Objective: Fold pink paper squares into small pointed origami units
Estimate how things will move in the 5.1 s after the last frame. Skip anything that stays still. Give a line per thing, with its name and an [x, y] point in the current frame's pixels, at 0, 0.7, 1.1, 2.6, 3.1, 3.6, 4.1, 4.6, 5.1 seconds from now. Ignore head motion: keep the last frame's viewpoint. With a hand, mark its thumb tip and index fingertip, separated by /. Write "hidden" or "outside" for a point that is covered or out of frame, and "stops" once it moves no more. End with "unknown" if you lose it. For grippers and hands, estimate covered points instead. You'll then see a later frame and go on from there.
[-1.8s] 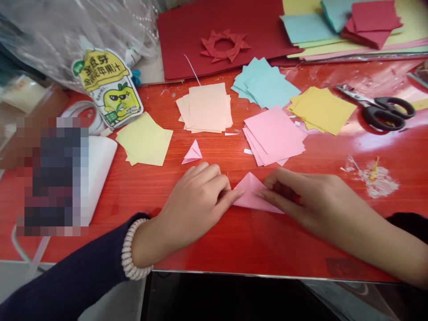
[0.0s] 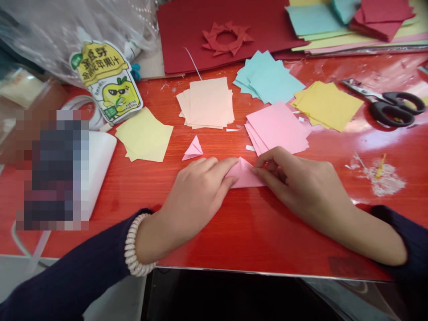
pink origami paper sheet: [243, 175] [245, 176] [246, 175] [269, 169] [269, 171] [267, 178] stops
left hand: [234, 175]/[237, 163] [236, 175]/[233, 157] [249, 173]/[235, 168] [284, 155]/[272, 162] [280, 161]/[270, 163] [274, 160]/[261, 169] [285, 167]/[262, 173] [282, 166]/[260, 173] [281, 165]/[259, 173]
right hand: [260, 169]/[262, 165] [261, 177]/[257, 171] [271, 190]/[263, 193] [274, 166]/[277, 179] [270, 171]/[270, 173] [269, 173]/[280, 189] [262, 174]/[280, 190] [261, 181]/[270, 193] [264, 177]/[271, 191]

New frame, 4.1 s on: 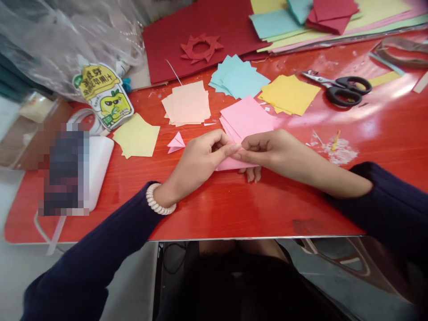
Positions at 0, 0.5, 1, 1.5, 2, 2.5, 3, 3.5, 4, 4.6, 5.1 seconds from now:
pink origami paper sheet: [234, 159] [237, 159] [235, 159] [237, 155] [231, 154] [232, 161] [231, 162] [233, 161] [234, 160] [237, 146] [239, 145]
left hand: [245, 147]/[230, 156] [246, 148]/[230, 156] [245, 147]/[229, 156] [250, 143]/[236, 152] [246, 145]/[231, 151] [246, 151]/[230, 156] [247, 152]/[230, 157] [246, 147]/[231, 156] [243, 147]/[228, 157] [243, 155]/[228, 163] [242, 155]/[221, 162]
right hand: [230, 156]/[245, 167] [231, 162]/[239, 172] [233, 159]/[240, 170] [235, 157]/[242, 169] [238, 156]/[244, 169] [237, 157]/[244, 171] [236, 159]/[244, 171] [238, 159]/[244, 169] [238, 160]/[253, 170] [235, 152]/[251, 161] [237, 151]/[254, 160]

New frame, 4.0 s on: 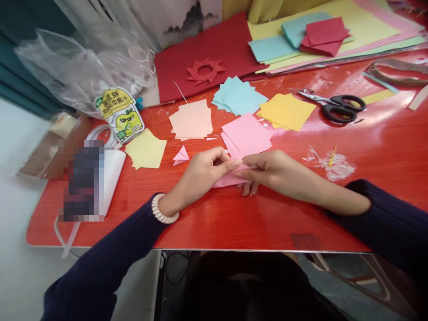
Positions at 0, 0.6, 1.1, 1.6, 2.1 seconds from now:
pink origami paper sheet: [233, 174] [236, 161] [238, 160] [239, 160] [240, 166]
left hand: [241, 162]/[228, 171] [241, 169]/[228, 176] [241, 170]/[221, 175] [239, 170]/[222, 181] [236, 175]/[214, 187]
right hand: [237, 174]/[250, 184] [234, 167]/[249, 176] [236, 166]/[252, 174] [240, 175]/[253, 183] [244, 177]/[269, 182]

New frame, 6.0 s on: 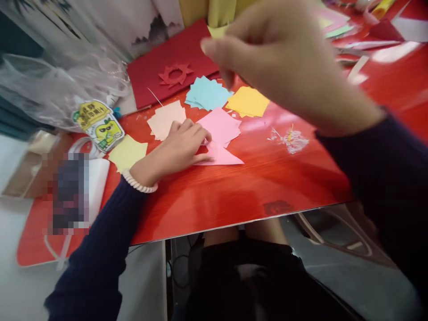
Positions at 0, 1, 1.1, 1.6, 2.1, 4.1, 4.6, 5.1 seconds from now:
pink origami paper sheet: [217, 155] [198, 132] [200, 132] [207, 135] [204, 140] [194, 128] [197, 129] [202, 132]
left hand: [212, 159]/[207, 148] [202, 134]/[192, 124] [203, 136]/[197, 133] [208, 139]/[206, 152] [211, 153]/[207, 160] [187, 128]/[183, 143] [189, 130]/[184, 144] [188, 132]/[182, 147]

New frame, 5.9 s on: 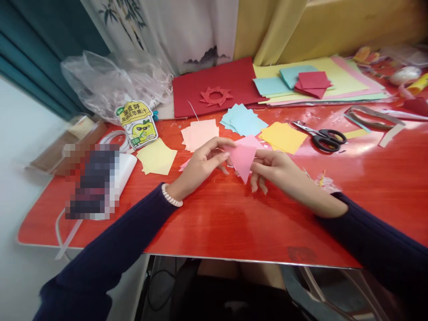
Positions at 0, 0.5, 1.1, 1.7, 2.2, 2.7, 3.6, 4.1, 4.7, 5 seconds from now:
pink origami paper sheet: [242, 160] [227, 224] [234, 199] [230, 185] [227, 192] [227, 190] [224, 188] stops
left hand: [232, 153]/[238, 144] [243, 162]/[238, 169] [231, 186]/[237, 189] [220, 174]/[232, 181] [215, 188]/[213, 190] [222, 211]/[216, 211] [218, 217]/[213, 216] [219, 220]/[213, 214] [220, 218]/[219, 212] [219, 220]/[217, 213]
right hand: [246, 169]/[248, 170] [244, 170]/[243, 159] [247, 181]/[241, 181] [252, 192]/[237, 200] [249, 201]/[236, 198] [246, 203]/[239, 206] [237, 199]/[236, 202] [239, 200]/[232, 205] [236, 198]/[237, 201] [235, 198]/[237, 200]

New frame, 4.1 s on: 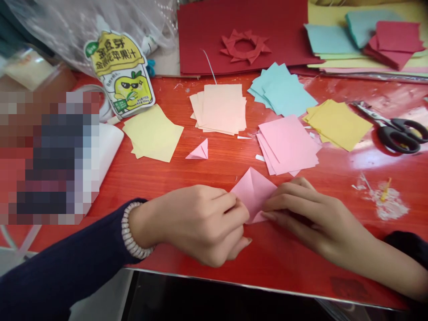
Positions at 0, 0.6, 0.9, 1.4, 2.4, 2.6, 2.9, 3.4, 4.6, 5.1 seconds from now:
pink origami paper sheet: [253, 193] [252, 193] [252, 192] [252, 192] [253, 190] [252, 190] [253, 188] [254, 197] [254, 209] [254, 207]
left hand: [246, 239]/[232, 224] [248, 236]/[242, 223] [247, 239]/[239, 224] [247, 228]/[241, 223] [251, 239]/[245, 222] [250, 236]/[250, 222] [253, 239]/[247, 221] [248, 233]/[225, 211] [244, 213]/[243, 203] [244, 212]/[237, 212]
right hand: [272, 210]/[262, 216] [265, 205]/[267, 210] [264, 205]/[267, 208] [266, 204]/[267, 209] [267, 206]/[265, 209] [267, 206]/[265, 208] [270, 207]/[262, 205] [277, 220]/[263, 203] [291, 235]/[263, 231] [293, 241]/[264, 230]

